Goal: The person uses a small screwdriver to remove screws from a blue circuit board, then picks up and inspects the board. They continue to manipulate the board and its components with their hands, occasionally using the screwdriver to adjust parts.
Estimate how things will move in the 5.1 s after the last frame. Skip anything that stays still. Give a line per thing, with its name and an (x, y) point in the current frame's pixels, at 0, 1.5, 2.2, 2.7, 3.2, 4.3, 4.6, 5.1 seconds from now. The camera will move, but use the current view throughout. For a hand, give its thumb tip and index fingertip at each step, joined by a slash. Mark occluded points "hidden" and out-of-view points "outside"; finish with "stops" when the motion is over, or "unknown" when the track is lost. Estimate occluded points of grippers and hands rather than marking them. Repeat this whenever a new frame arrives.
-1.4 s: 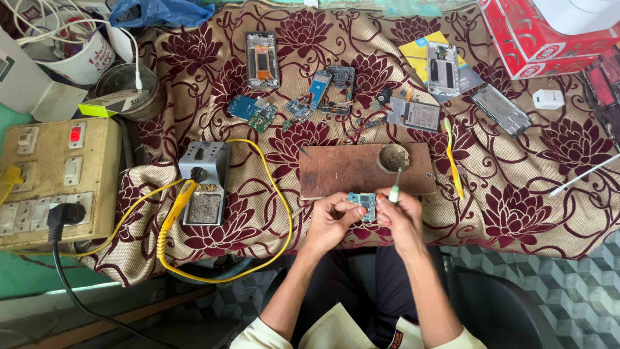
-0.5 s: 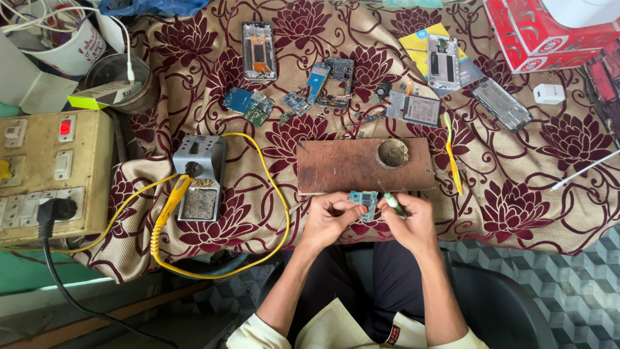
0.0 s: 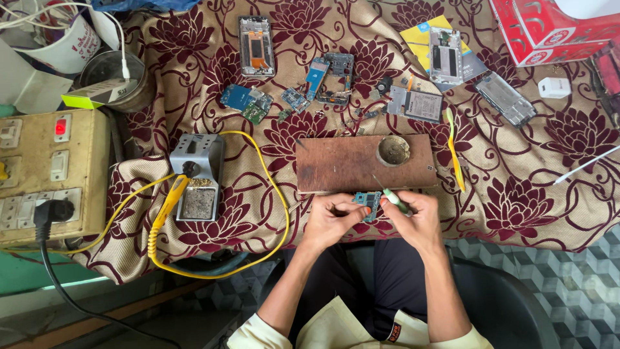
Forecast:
small blue circuit board: (367, 204) (354, 194) (350, 190) (349, 189) (350, 190) (345, 191) stops
small green screwdriver: (393, 199) (378, 208) (372, 207) (382, 216) stops
left hand: (364, 212)/(365, 210) (352, 202)/(351, 199) (348, 195)/(350, 182) (348, 191)/(345, 190) stops
right hand: (385, 203)/(384, 204) (386, 215)/(380, 207) (377, 215)/(376, 205) stops

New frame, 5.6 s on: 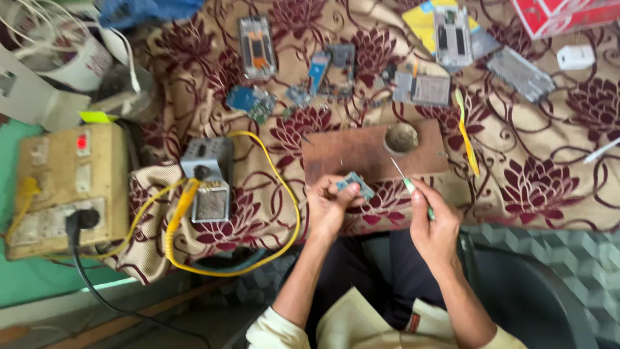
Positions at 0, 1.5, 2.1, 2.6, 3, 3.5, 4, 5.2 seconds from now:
small blue circuit board: (356, 185) (355, 190) (357, 193) (362, 197) (362, 198) (360, 202) (361, 193) (355, 172)
small green screwdriver: (412, 188) (375, 201) (388, 189) (370, 188) (379, 190) (376, 192) (400, 196) (381, 193)
left hand: (353, 185)/(348, 184) (354, 189)/(351, 185) (356, 194)/(352, 190) (360, 199)/(360, 191) (360, 197)/(359, 190) (359, 201)/(359, 195) (351, 200)/(354, 196) (357, 190)/(354, 179)
right hand: (415, 190)/(411, 178) (382, 206)/(379, 196) (395, 197)/(391, 192) (372, 196)/(369, 197) (376, 195)/(373, 200) (373, 197)/(371, 205) (404, 191)/(389, 192) (370, 192)/(368, 177)

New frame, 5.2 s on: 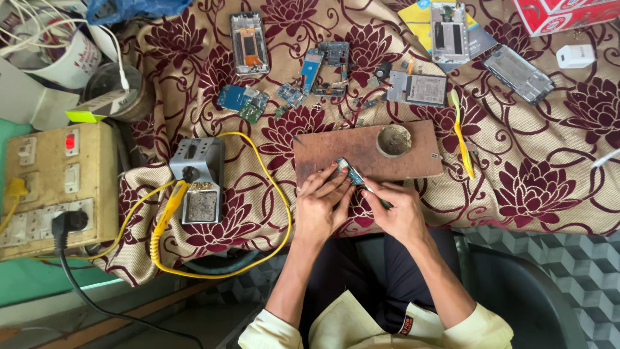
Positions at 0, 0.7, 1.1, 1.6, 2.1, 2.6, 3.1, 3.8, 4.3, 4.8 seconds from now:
small green screwdriver: (376, 194) (392, 183) (462, 167) (494, 138) stops
yellow and green toothbrush: (461, 136) (461, 136) (461, 136) (466, 133) (426, 166) (381, 191) (433, 169) (468, 112) stops
left hand: (351, 190)/(348, 180) (355, 189)/(345, 171) (360, 186)/(359, 179) (356, 191)/(353, 161) (349, 187)/(342, 172) (350, 185)/(343, 170) (356, 191)/(342, 166) (338, 181)/(339, 171) (343, 187)/(339, 175) (336, 180)/(333, 183)
right hand: (365, 192)/(363, 177) (388, 188)/(391, 175) (458, 173)/(462, 159) (458, 158)/(469, 145) (435, 193)/(430, 179) (395, 210)/(383, 192) (443, 192)/(439, 173) (354, 185)/(355, 162) (351, 180)/(348, 173) (350, 181)/(348, 174)

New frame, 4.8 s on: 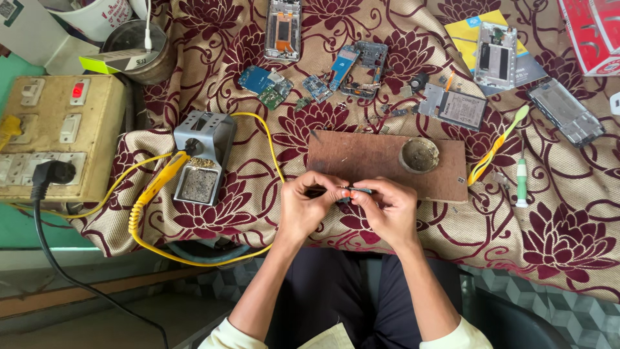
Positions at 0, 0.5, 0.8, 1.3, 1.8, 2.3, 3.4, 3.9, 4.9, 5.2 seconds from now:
small blue circuit board: (353, 193) (352, 196) (365, 192) (373, 183) (363, 189) (359, 191) (350, 197) (345, 199) (352, 193) (353, 199)
left hand: (342, 188)/(338, 190) (338, 191)/(328, 203) (342, 203)/(345, 204) (355, 213)/(365, 199) (353, 190)/(349, 172) (344, 184)/(319, 183) (338, 186)/(316, 178) (336, 190)/(312, 176) (336, 191)/(319, 176) (339, 194)/(321, 171)
right hand: (357, 192)/(356, 183) (356, 192)/(357, 185) (366, 189)/(367, 182) (377, 183)/(380, 176) (369, 186)/(371, 177) (364, 189)/(366, 181) (360, 191)/(361, 184) (357, 196)/(356, 196) (364, 192)/(365, 189) (365, 191)/(367, 183)

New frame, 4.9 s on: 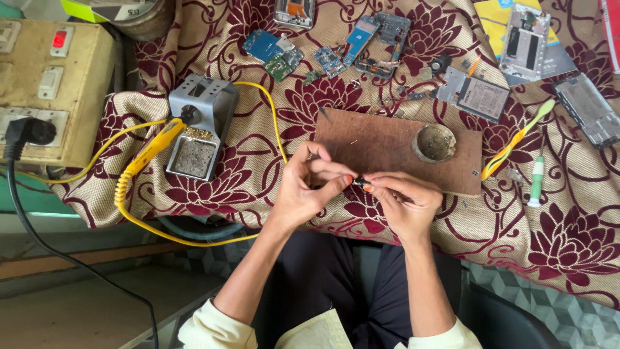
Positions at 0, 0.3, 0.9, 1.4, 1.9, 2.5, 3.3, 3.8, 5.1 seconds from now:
small blue circuit board: (360, 182) (361, 189) (358, 189) (361, 188) (361, 186) (362, 191) (354, 197) (355, 201) (370, 193)
left hand: (343, 178)/(326, 161) (347, 182)/(329, 156) (352, 179)/(327, 164) (353, 175)/(327, 168) (352, 176)/(327, 163) (357, 183)/(347, 149) (353, 181)/(326, 165) (354, 184)/(331, 164) (355, 182)/(329, 184)
right hand: (373, 181)/(375, 179) (373, 180)/(375, 172) (372, 179)/(374, 171) (376, 178)/(377, 170) (376, 176)/(378, 170) (378, 186)/(372, 163) (367, 191)/(366, 185) (371, 193)/(369, 185) (362, 198)/(368, 177)

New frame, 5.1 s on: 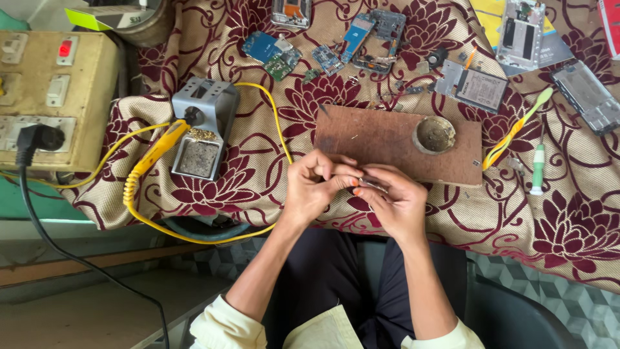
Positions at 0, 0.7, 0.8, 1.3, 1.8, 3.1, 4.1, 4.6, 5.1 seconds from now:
small blue circuit board: (368, 184) (384, 188) (382, 189) (381, 187) (379, 187) (385, 184) (379, 185) (377, 184) (375, 181)
left hand: (353, 174)/(327, 177) (353, 172)/(363, 161) (363, 182)/(371, 170) (360, 179)/(366, 179) (361, 182)/(366, 178) (351, 169)/(357, 170) (343, 166)/(351, 175) (360, 177)/(362, 179) (359, 176)/(360, 169)
right hand: (360, 190)/(365, 169) (383, 184)/(397, 168) (381, 186)/(395, 171) (383, 185)/(395, 172) (382, 184)/(384, 167) (388, 182)/(400, 165) (383, 183)/(393, 170) (378, 186)/(390, 173) (372, 185)/(382, 175)

